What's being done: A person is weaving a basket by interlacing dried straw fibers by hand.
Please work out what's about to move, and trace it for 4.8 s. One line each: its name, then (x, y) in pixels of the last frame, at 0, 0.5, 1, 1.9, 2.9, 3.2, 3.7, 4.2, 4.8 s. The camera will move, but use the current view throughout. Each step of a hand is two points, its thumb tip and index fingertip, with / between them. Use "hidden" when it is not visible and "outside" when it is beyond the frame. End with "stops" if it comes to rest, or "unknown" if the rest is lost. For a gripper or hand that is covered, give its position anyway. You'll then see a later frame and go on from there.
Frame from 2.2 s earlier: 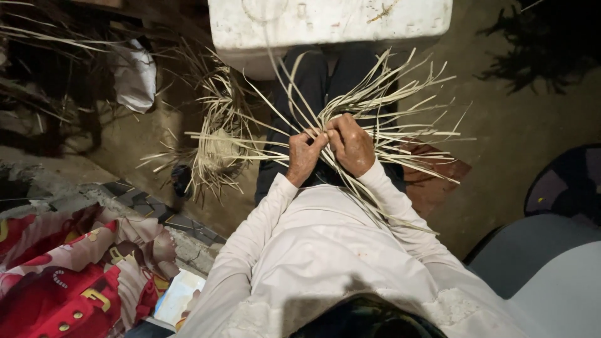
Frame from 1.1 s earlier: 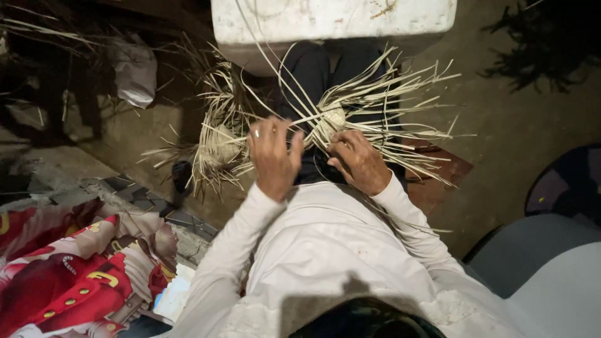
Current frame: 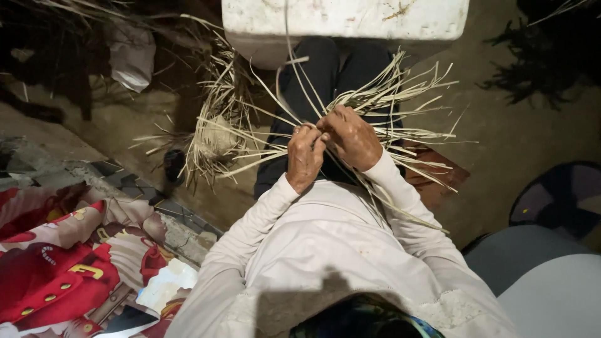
right hand: (321, 138)/(326, 131) (323, 134)/(330, 133) (347, 144)/(350, 141) (337, 151)/(348, 152) (326, 139)/(331, 132) (329, 153)/(336, 152) (333, 147)/(350, 147) (323, 134)/(331, 135) (333, 133)/(330, 120)

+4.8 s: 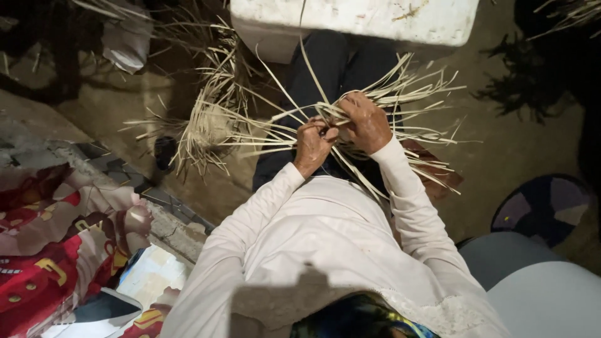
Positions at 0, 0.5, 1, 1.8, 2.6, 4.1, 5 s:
left hand: (338, 127)/(330, 134) (334, 123)/(334, 131) (335, 123)/(334, 131) (336, 127)/(333, 128) (338, 127)/(332, 135) (341, 128)/(336, 136) (326, 124)/(324, 131)
right hand: (341, 126)/(340, 113) (341, 136)/(348, 130) (354, 144)/(357, 132) outside/(566, 158) (351, 140)/(350, 137) (312, 183)/(311, 177) (331, 172)/(339, 168)

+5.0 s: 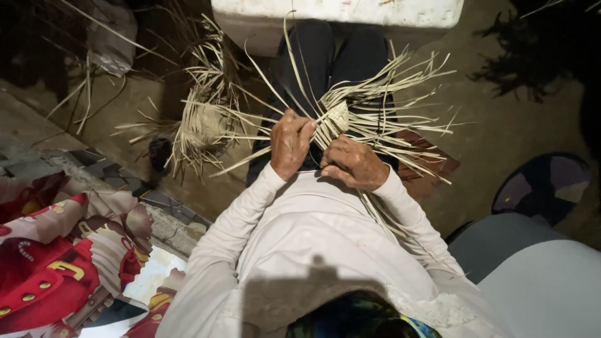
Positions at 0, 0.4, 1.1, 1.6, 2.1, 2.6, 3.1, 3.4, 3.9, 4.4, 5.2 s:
left hand: (314, 122)/(313, 129) (317, 133)/(316, 134) (320, 130)/(323, 131) (322, 127)/(324, 130) (322, 132)/(319, 134) (321, 131)/(318, 131) (325, 127)/(321, 134) (323, 126)/(322, 130) (326, 132)/(321, 138) (324, 128)/(320, 132) (324, 125)/(327, 135)
right hand: (320, 171)/(329, 166) (325, 128)/(327, 124) (327, 141)/(327, 142) (332, 138)/(342, 141) (317, 129)/(322, 137) (320, 127)/(329, 120) (326, 138)/(332, 133) (341, 134)/(354, 140) (319, 126)/(328, 131) (326, 120)/(331, 118) (340, 145)/(348, 134)

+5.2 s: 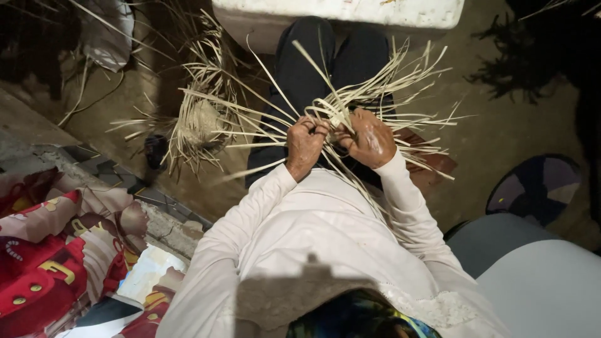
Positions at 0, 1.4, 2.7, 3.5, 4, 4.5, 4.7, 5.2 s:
left hand: (325, 124)/(328, 133) (327, 127)/(324, 128) (330, 118)/(321, 128) (333, 124)/(327, 129) (339, 128)/(333, 132) (335, 128)/(331, 133) (333, 129)/(329, 134) (328, 152)/(307, 161)
right hand: (341, 144)/(350, 133) (337, 122)/(340, 121) (334, 147)/(338, 145) (335, 117)/(348, 114) (341, 120)/(346, 122) (336, 127)/(341, 125) (309, 150)/(313, 148) (324, 185)/(325, 180)

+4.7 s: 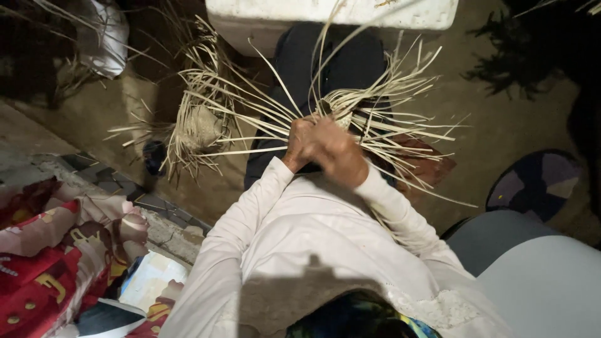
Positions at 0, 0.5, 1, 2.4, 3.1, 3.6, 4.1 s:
left hand: (326, 129)/(323, 134) (322, 152)/(301, 161) (315, 111)/(310, 120) (320, 127)/(322, 126) (319, 125)/(322, 127) (320, 120)/(317, 116) (322, 121)/(319, 127)
right hand: (303, 150)/(306, 148) (318, 185)/(319, 180) (315, 187)/(318, 185) (330, 137)/(328, 138) (325, 115)/(328, 126) (320, 118)/(322, 105) (328, 136)/(333, 134)

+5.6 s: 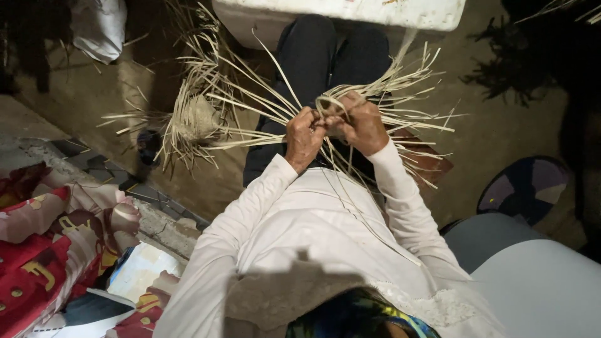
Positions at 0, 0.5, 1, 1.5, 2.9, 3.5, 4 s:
left hand: (325, 121)/(322, 124) (330, 118)/(323, 129) (330, 118)/(326, 131) (329, 118)/(325, 123) (330, 120)/(326, 122) (331, 117)/(325, 129) (326, 101)/(322, 115)
right hand: (329, 121)/(335, 115) (344, 120)/(350, 117) (338, 124)/(341, 137) (503, 125)/(431, 125) (338, 112)/(344, 115) (330, 158)/(326, 135) (432, 201)/(436, 207)

